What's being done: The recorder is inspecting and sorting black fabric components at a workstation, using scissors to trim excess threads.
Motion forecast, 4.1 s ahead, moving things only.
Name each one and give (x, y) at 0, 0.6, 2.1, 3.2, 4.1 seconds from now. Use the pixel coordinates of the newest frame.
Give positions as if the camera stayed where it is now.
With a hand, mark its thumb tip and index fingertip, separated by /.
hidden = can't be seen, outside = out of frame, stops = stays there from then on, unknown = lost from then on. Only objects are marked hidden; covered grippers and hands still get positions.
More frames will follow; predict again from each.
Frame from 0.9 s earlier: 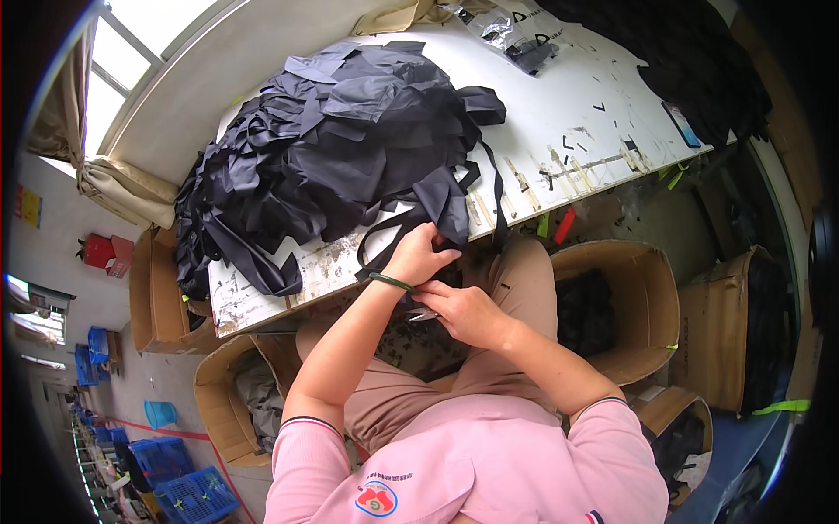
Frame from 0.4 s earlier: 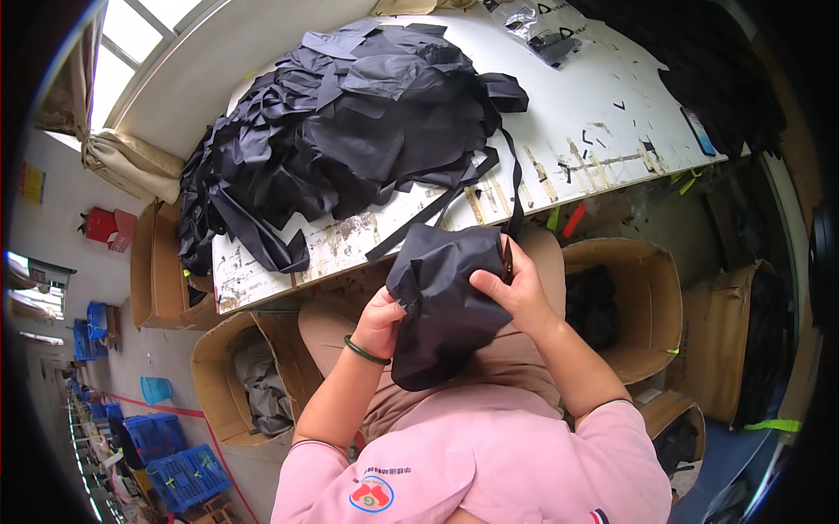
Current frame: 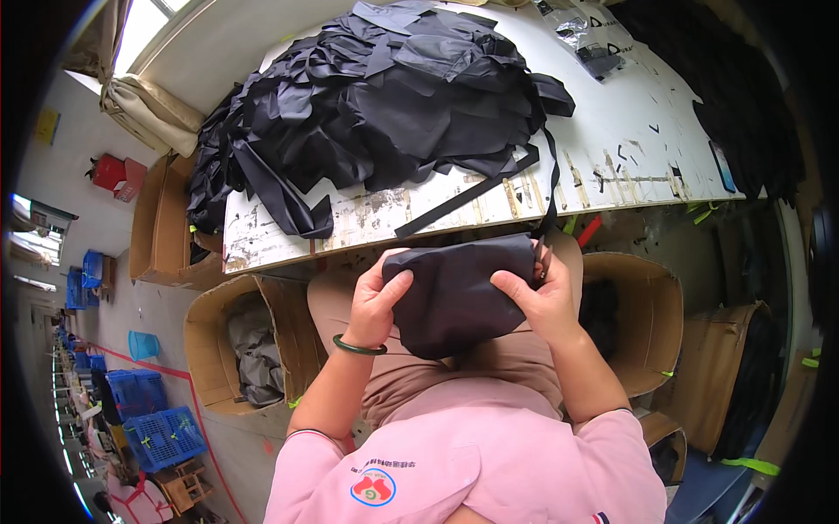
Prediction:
black fabric piece: (459, 293) (460, 261) (472, 320) (473, 321) (445, 282)
small thread scissors: (539, 262) (537, 294) (495, 293) (496, 272) (464, 311)
left hand: (411, 278)/(417, 258) (437, 285)/(409, 227) (446, 321)/(454, 309) (463, 315)/(461, 309) (441, 311)/(435, 305)
right hand: (498, 278)/(501, 253) (497, 278)/(514, 239) (467, 300)/(478, 293) (471, 299)/(469, 279) (452, 325)/(466, 325)

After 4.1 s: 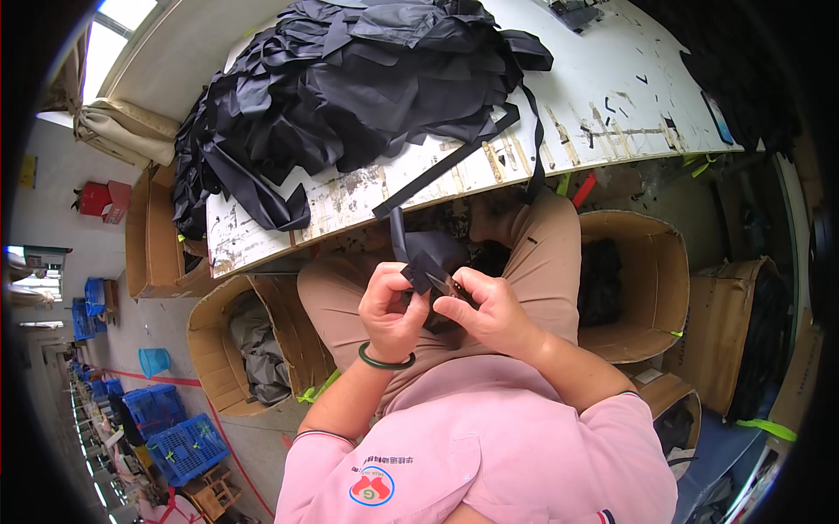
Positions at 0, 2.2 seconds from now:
black fabric piece: (427, 259) (452, 310)
small thread scissors: (450, 288) (482, 302)
left hand: (426, 290)/(418, 285) (435, 331)/(438, 324)
right hand: (438, 305)/(454, 303) (473, 322)/(498, 311)

